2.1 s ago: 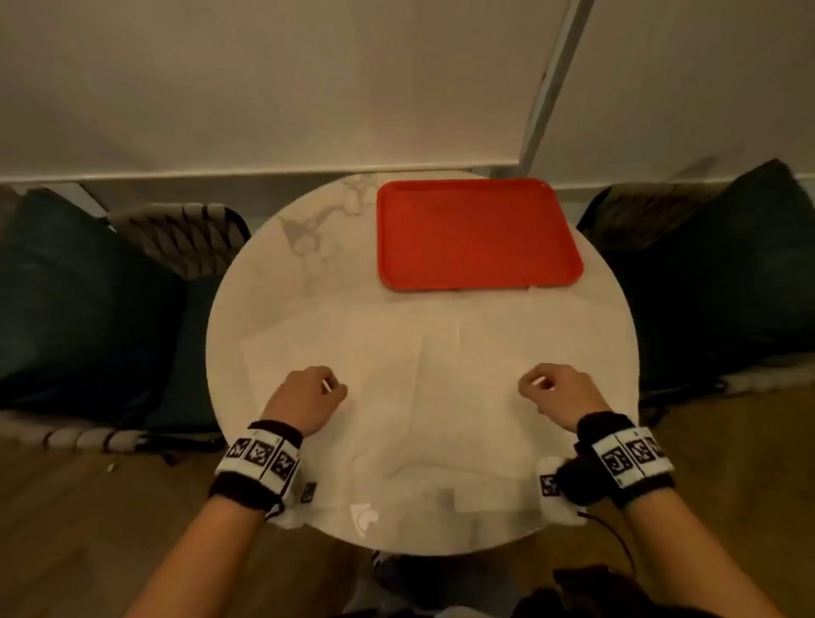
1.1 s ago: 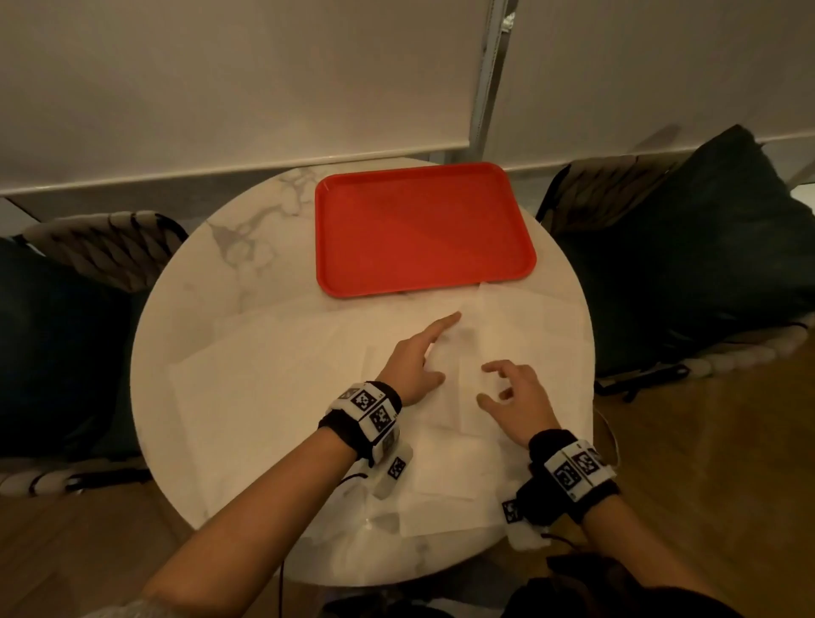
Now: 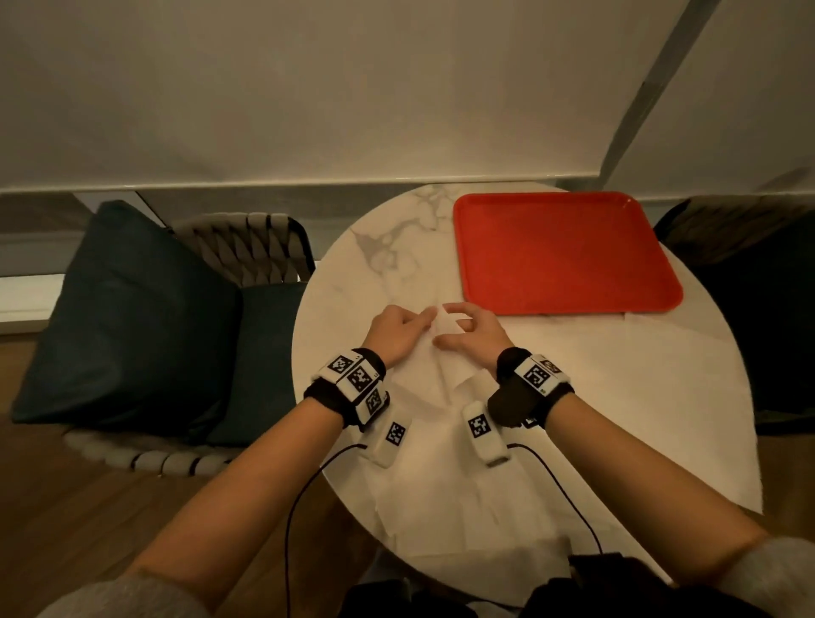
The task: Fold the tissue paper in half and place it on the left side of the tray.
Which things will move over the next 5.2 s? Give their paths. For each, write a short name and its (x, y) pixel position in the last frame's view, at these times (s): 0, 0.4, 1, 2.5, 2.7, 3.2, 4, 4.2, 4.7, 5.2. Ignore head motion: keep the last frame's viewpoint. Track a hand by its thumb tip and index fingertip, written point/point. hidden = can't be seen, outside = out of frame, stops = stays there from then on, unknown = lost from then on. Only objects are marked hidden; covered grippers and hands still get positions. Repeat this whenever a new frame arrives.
white tissue paper: (439, 350) (402, 321) (409, 292) (406, 264) stops
white tissue paper: hidden hidden hidden hidden (561, 417) (561, 417) (544, 384) (509, 387) (420, 377) (407, 273)
left hand: (436, 309)/(426, 338) (392, 310)/(401, 314) (380, 277)/(393, 273) (433, 338)/(430, 335) (471, 389)/(461, 375) (533, 406)/(513, 398) (506, 373)/(505, 362) (459, 372)/(456, 366) (421, 358)/(412, 340) (394, 268)/(376, 224)
right hand: (428, 342)/(437, 310) (398, 319)/(410, 294) (425, 304)/(434, 285) (514, 368)/(508, 353) (529, 409)/(535, 375) (528, 427)/(545, 383) (574, 412)/(592, 364) (536, 392)/(539, 374) (420, 378)/(419, 348) (432, 280)/(426, 252)

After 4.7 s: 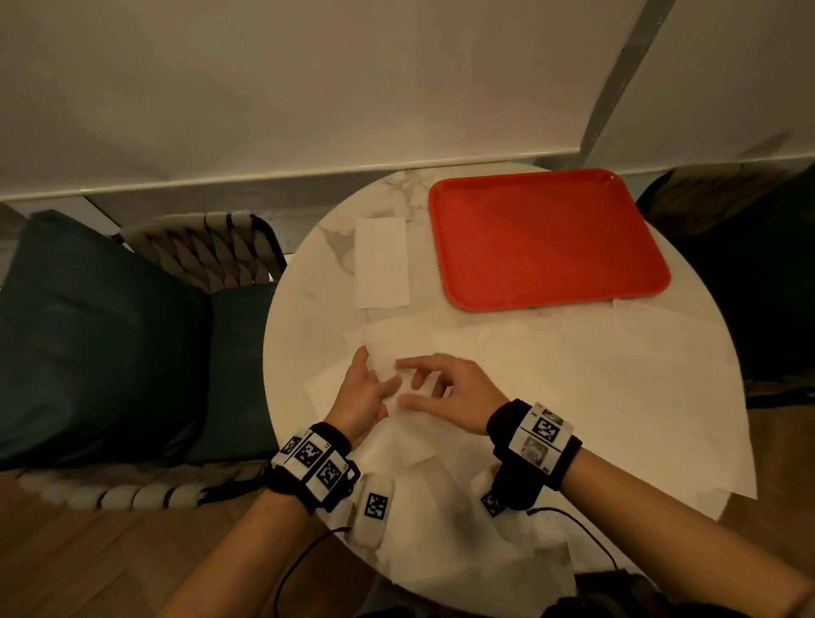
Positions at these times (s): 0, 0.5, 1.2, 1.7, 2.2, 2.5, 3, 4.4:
white tissue paper: (401, 395) (380, 276) (381, 260) stops
white tissue paper: hidden hidden hidden hidden (478, 442) (478, 442) (515, 425) (395, 321)
left hand: (401, 371)/(391, 349) (367, 271)/(343, 223) (370, 266)/(365, 247) (388, 366)/(383, 351) (466, 417)/(439, 396) (475, 420)/(442, 405) (481, 405)/(477, 413) (378, 322)/(370, 276)
right hand: (401, 396)/(399, 361) (408, 281)/(400, 251) (400, 264)/(398, 237) (472, 373)/(473, 355) (486, 475)/(494, 411) (490, 480)/(496, 414) (529, 395)/(557, 323) (424, 316)/(426, 308)

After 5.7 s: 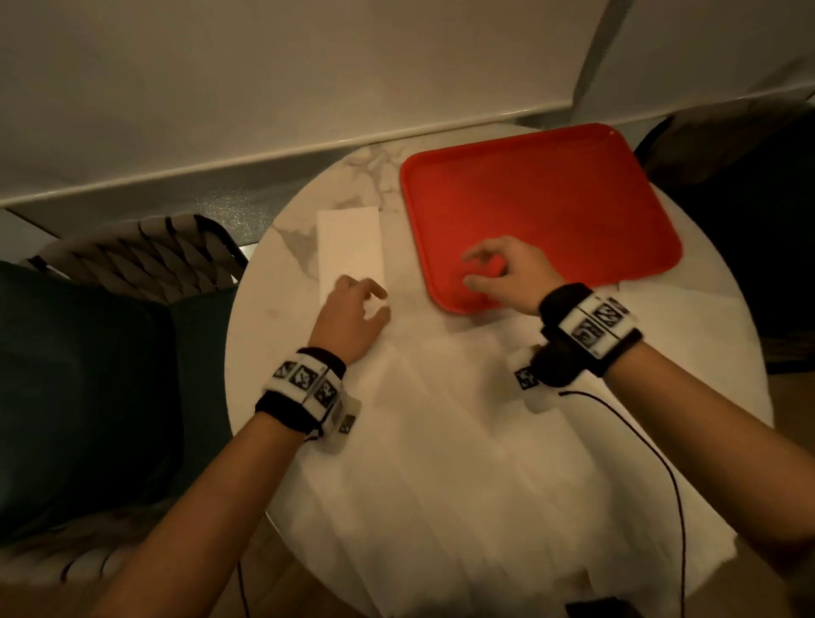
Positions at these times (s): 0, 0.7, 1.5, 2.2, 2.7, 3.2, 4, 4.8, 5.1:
white tissue paper: hidden (507, 456) (507, 426) (394, 382) (341, 264) (353, 263) stops
white tissue paper: hidden hidden hidden hidden hidden hidden (525, 454) (567, 430) (510, 407)
left hand: (389, 308)/(383, 296) (477, 450)/(425, 405) (473, 454)/(468, 451) (370, 378)/(351, 357) (323, 272)/(323, 250) (340, 274)/(331, 249) (493, 415)/(457, 377) (522, 426)/(511, 403) (466, 407)/(459, 433)
right hand: (465, 280)/(464, 259) (529, 445)/(551, 386) (526, 399)/(547, 407) (420, 393)/(423, 348) (366, 260)/(362, 229) (371, 268)/(371, 236) (564, 463)/(558, 430) (580, 415)/(609, 359) (551, 386)/(568, 393)

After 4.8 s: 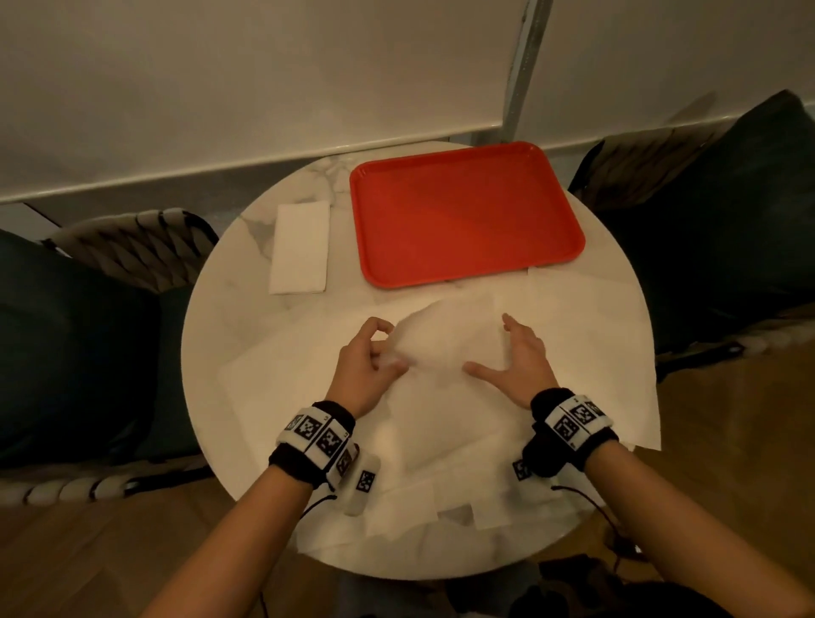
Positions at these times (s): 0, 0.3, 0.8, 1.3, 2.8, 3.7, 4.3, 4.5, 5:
white tissue paper: (448, 372) (394, 344) (316, 349) (291, 323) (307, 251) stops
white tissue paper: hidden hidden hidden hidden hidden (460, 404) (504, 398) (504, 389) (398, 385)
left hand: (407, 364)/(396, 343) (362, 347)/(348, 362) (316, 316)/(320, 324) (277, 321)/(264, 280) (293, 262)/(285, 241) (447, 378)/(439, 371) (503, 365)/(489, 388) (484, 356)/(485, 371) (348, 351)/(346, 384)
right hand: (464, 364)/(501, 324) (433, 333)/(445, 337) (299, 357)/(317, 325) (310, 328)/(305, 318) (326, 248)/(327, 222) (466, 406)/(480, 370) (491, 393)/(500, 390) (534, 367)/(559, 332) (453, 350)/(453, 344)

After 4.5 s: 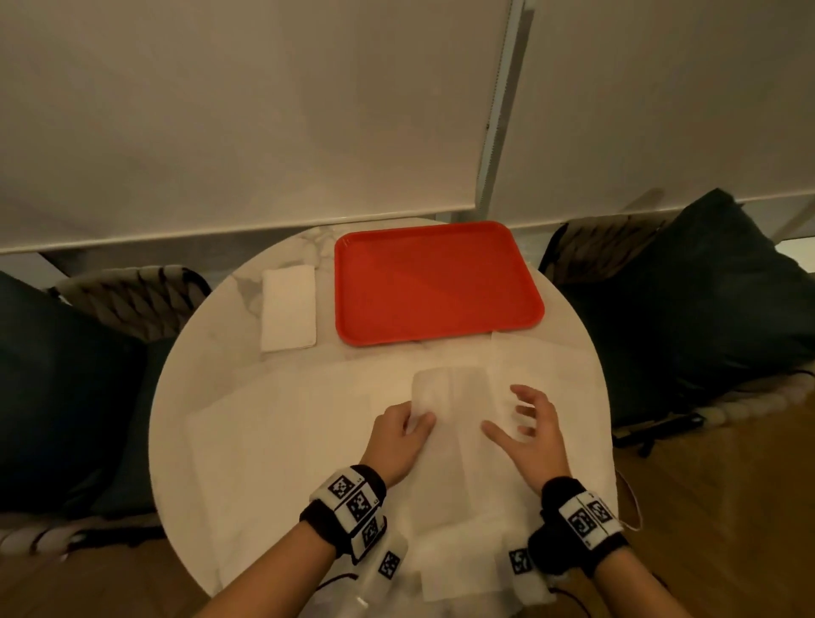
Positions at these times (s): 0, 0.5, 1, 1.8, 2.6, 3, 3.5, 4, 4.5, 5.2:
white tissue paper: (452, 446) (343, 437) (253, 417) (242, 297) (223, 287) stops
white tissue paper: hidden hidden hidden hidden hidden (259, 452) (244, 436) (235, 384) (250, 349) (276, 346)
left hand: (435, 412)/(436, 427) (303, 401)/(296, 433) (263, 375)/(269, 389) (261, 310)/(261, 296) (254, 336)/(256, 313) (239, 420)/(216, 391) (223, 406)/(205, 409) (207, 373)/(196, 366) (214, 355)/(219, 349) (248, 331)/(259, 324)
right hand: (483, 425)/(507, 391) (405, 405)/(407, 400) (277, 388)/(271, 392) (294, 304)/(287, 289) (302, 331)/(305, 320) (286, 433)/(308, 398) (276, 409)/(283, 410) (278, 362)/(278, 353) (277, 342)/(270, 328) (293, 328)/(286, 321)

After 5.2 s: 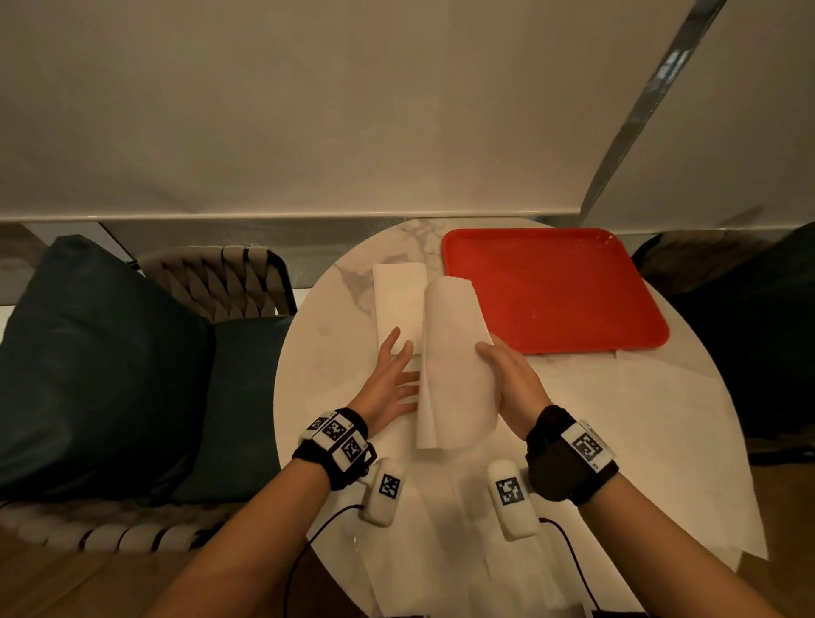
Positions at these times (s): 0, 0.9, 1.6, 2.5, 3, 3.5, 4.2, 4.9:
white tissue paper: (456, 363) (425, 384) (406, 311) (408, 302) stops
white tissue paper: hidden hidden hidden hidden (494, 461) (522, 469) (439, 400) (452, 418)
left hand: (420, 343)/(405, 329) (429, 346)/(423, 344) (397, 305)/(390, 278) (412, 324)/(407, 303) (492, 454)/(466, 407) (509, 430)/(501, 428) (401, 387)/(393, 377) (448, 395)/(451, 404)
right hand: (475, 345)/(460, 334) (410, 373)/(419, 366) (426, 304)/(422, 278) (448, 320)/(445, 301) (514, 462)/(529, 432) (531, 459)/(546, 430) (479, 386)/(472, 377) (432, 417)/(442, 417)

